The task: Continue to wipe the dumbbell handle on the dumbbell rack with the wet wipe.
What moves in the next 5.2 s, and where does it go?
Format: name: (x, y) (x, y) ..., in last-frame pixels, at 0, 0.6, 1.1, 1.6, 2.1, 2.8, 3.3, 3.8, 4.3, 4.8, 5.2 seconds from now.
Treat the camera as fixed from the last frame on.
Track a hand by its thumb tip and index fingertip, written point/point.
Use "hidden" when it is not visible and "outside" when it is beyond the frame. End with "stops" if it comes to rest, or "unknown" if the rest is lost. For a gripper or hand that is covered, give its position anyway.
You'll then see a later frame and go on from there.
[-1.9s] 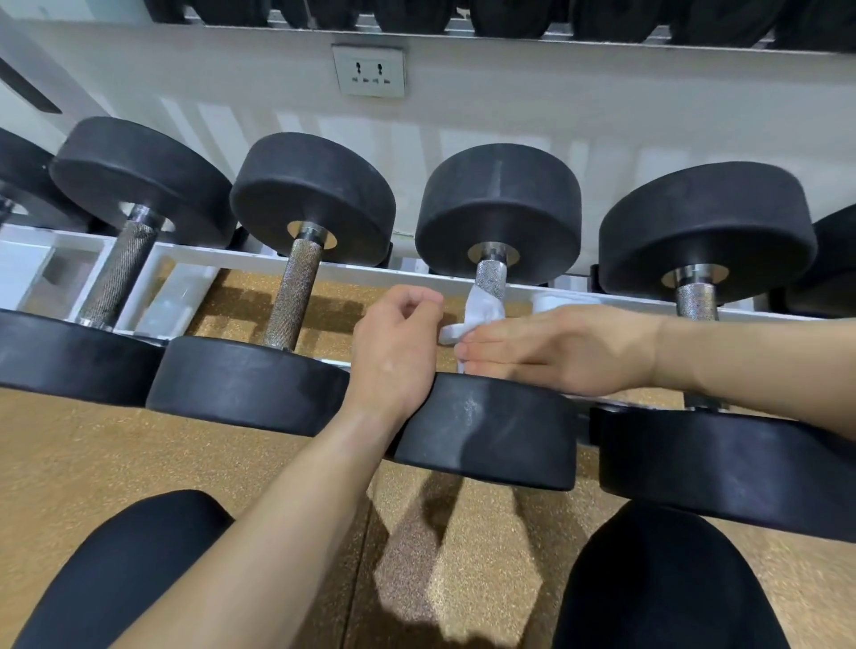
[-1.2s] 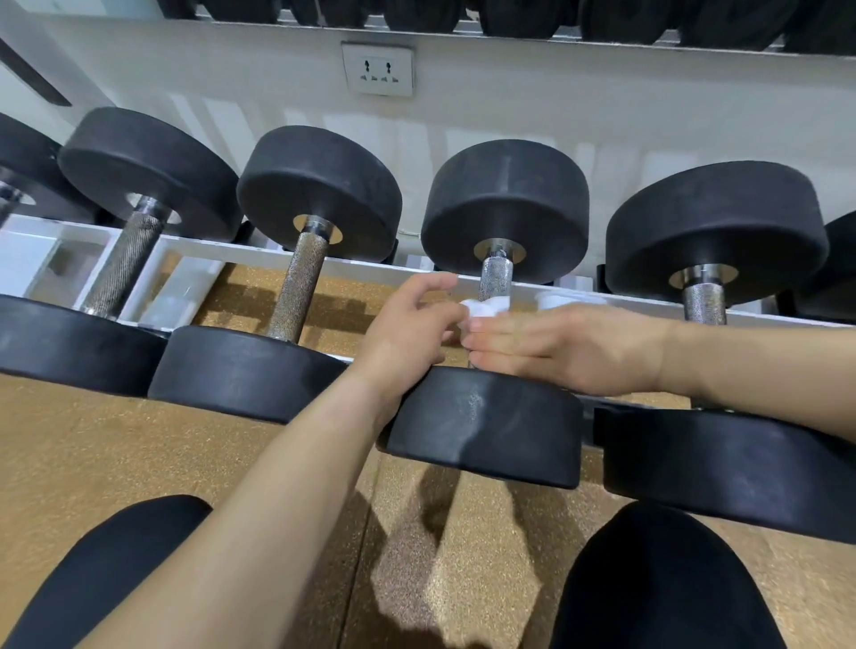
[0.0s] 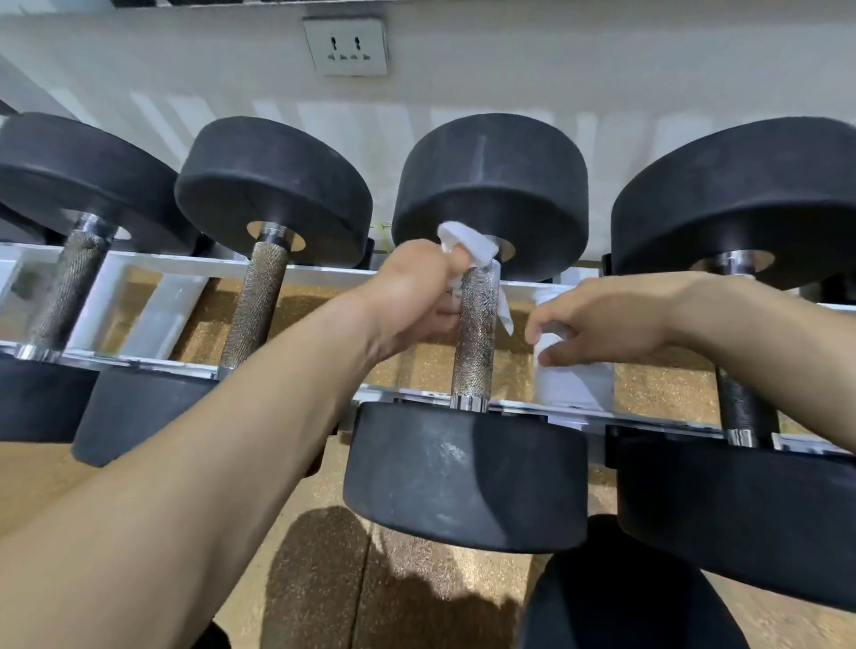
white wet wipe: (476, 257) (470, 299) (460, 357) (509, 284) (485, 286) (470, 350) (473, 305) (469, 270) (487, 329) (463, 338) (479, 345)
left hand: (461, 256)/(481, 276) (456, 306)/(484, 326) (474, 358)/(421, 404) (508, 299)/(470, 284) (423, 279)/(462, 261) (428, 327)/(455, 335) (443, 301)/(425, 276) (455, 291)/(455, 247) (436, 262)/(424, 266) (386, 290)/(393, 271) (385, 287)/(396, 280)
right hand: (534, 352)/(524, 336) (545, 346)/(532, 340) (545, 342)/(542, 345) (528, 243)/(495, 282) (528, 277)/(519, 277) (515, 401)/(517, 411) (531, 286)/(518, 277) (496, 227)/(486, 197) (600, 281)/(550, 270) (419, 311)/(432, 315) (415, 293)/(423, 307)

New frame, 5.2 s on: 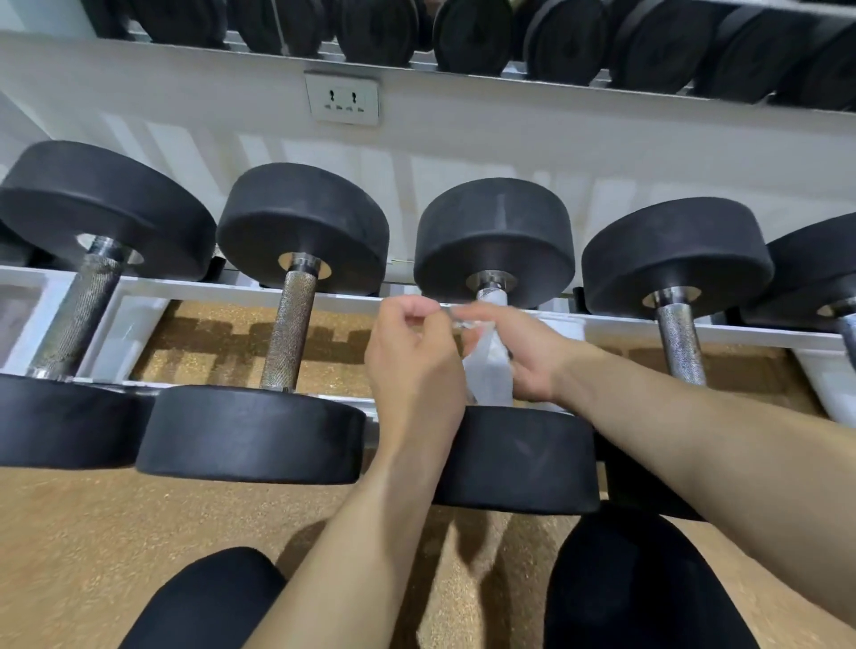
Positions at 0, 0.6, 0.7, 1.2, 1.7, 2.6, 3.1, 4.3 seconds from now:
white wet wipe: (488, 361) (491, 354) (499, 361) (483, 367) (510, 348) (483, 353) (485, 354) (475, 372)
left hand: (431, 312)/(438, 306) (434, 317)/(445, 316) (433, 318)/(445, 317) (431, 319)/(445, 318) (433, 316)/(449, 317) (463, 327)/(462, 350) (466, 319)/(459, 343) (445, 356)/(431, 376)
right hand: (437, 317)/(434, 330) (447, 298)/(473, 317) (449, 320)/(486, 333) (445, 330)/(455, 332) (446, 310)/(479, 326) (495, 356)/(480, 378) (514, 337)/(519, 378) (536, 352)/(513, 366)

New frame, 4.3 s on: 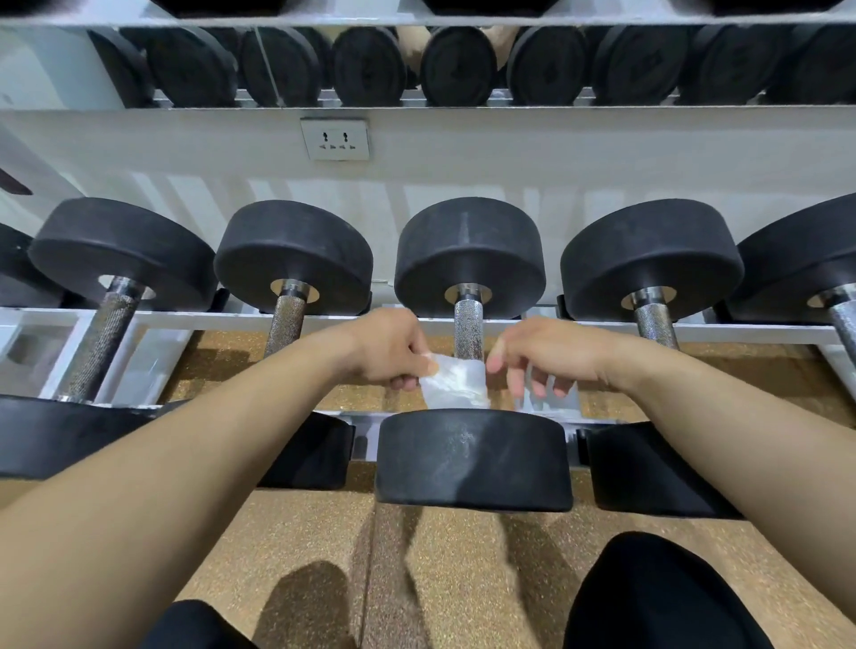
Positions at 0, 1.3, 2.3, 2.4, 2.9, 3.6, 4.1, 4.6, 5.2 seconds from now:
white wet wipe: (455, 381) (460, 308) (470, 355) (468, 347) (475, 322) (447, 372) (450, 360) (437, 378) (475, 370)
left hand: (427, 367)/(412, 386) (435, 225)/(480, 279) (462, 346)/(451, 326) (459, 335)/(452, 324) (463, 320)/(451, 335) (422, 376)/(434, 393) (433, 383)/(462, 375) (422, 390)/(430, 387) (441, 359)/(461, 357)
right hand: (514, 359)/(494, 374) (472, 268)/(491, 266) (500, 327)/(455, 330) (501, 310)/(473, 328) (525, 365)/(527, 378) (521, 359)/(523, 371) (519, 359)/(524, 372) (518, 360)/(521, 376) (511, 363)/(519, 376)

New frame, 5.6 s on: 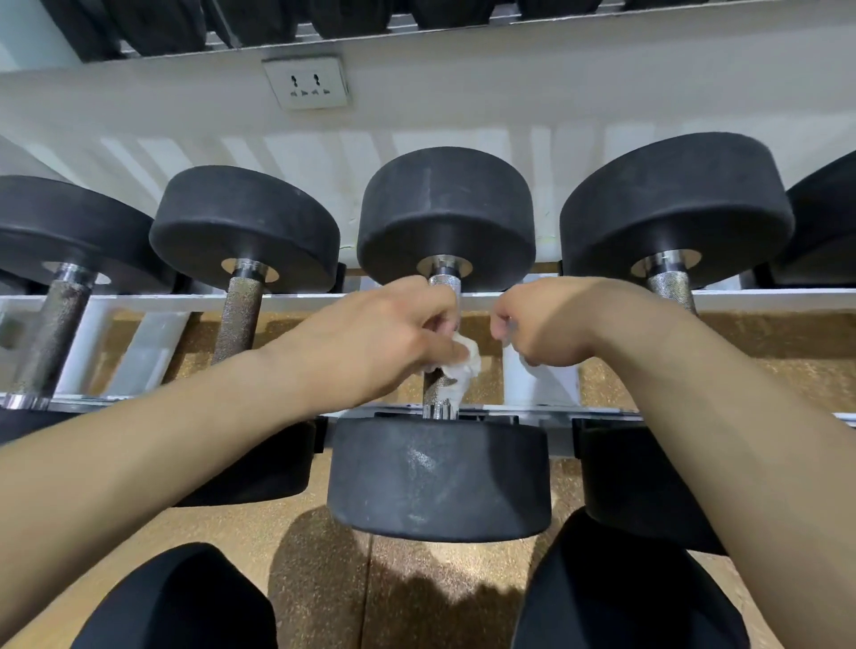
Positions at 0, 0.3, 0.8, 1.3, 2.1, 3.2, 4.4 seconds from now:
white wet wipe: (456, 368) (482, 336) (468, 317) (464, 366) (471, 318) (435, 387) (704, 297)
left hand: (454, 350)/(453, 347) (472, 316)/(458, 310) (377, 328)/(398, 305) (382, 329)/(394, 319) (383, 324)/(391, 326) (362, 331)/(370, 328) (653, 368)/(706, 334)
right hand: (530, 337)/(513, 345) (502, 309)/(481, 321) (479, 312)/(477, 307) (479, 369)/(471, 361) (480, 338)/(462, 319) (462, 357)/(424, 384) (765, 290)/(722, 283)

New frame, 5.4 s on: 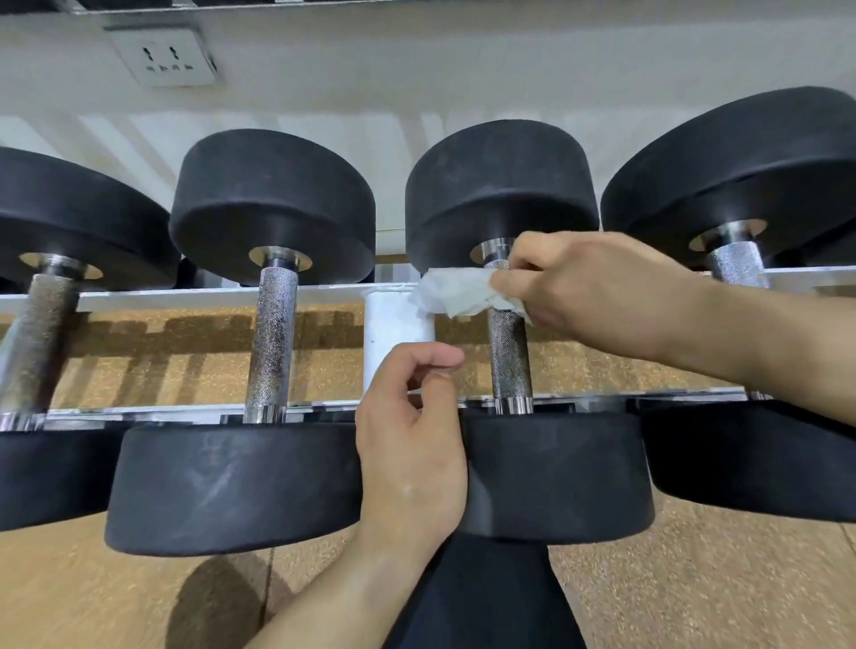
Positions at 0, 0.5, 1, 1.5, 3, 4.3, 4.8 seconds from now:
white wet wipe: (463, 292) (516, 352) (508, 332) (516, 316) (508, 286) (548, 360) (547, 370)
left hand: (435, 377)/(463, 359) (544, 346)/(494, 321) (477, 297)/(483, 292) (543, 331)/(512, 318) (514, 285)/(509, 280) (502, 359)/(526, 364) (526, 375)/(535, 373)
right hand: (553, 298)/(542, 303) (544, 361)/(521, 355) (579, 366)/(561, 376) (562, 361)/(526, 351) (581, 355)/(559, 368) (569, 346)/(564, 360) (575, 349)/(562, 364)

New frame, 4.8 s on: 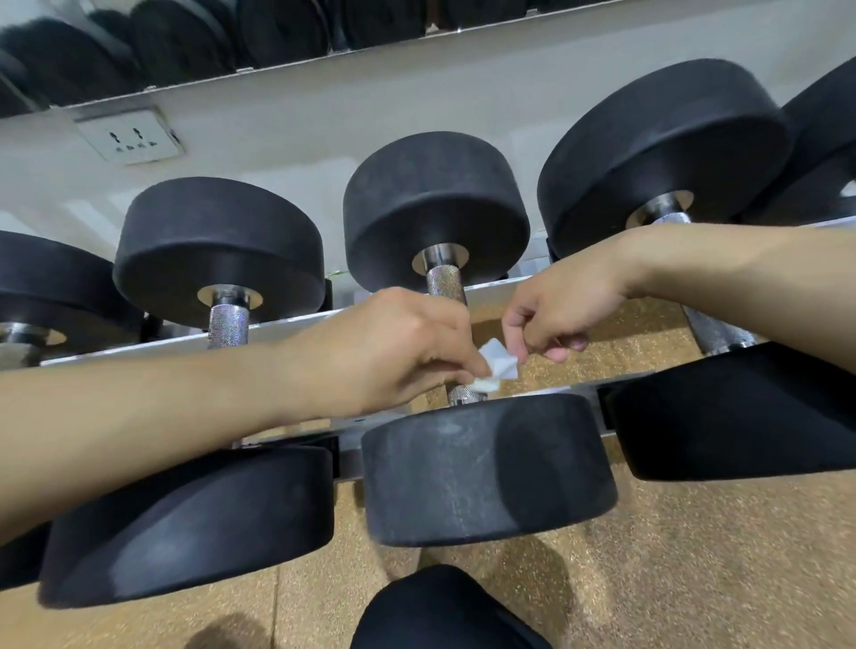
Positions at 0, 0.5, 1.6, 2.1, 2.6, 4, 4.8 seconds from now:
white wet wipe: (492, 364) (455, 333) (424, 299) (417, 285) (442, 369) (481, 368) (441, 330)
left hand: (471, 371)/(482, 369) (450, 312)/(467, 309) (357, 236)/(368, 236) (359, 224)/(364, 228) (358, 220)/(364, 224) (419, 298)/(435, 304) (427, 332)/(451, 331)
right hand: (533, 345)/(524, 362) (476, 280)/(455, 290) (429, 296)/(424, 290) (431, 291)/(433, 288) (454, 365)/(434, 367) (504, 388)/(495, 373) (462, 341)/(451, 334)

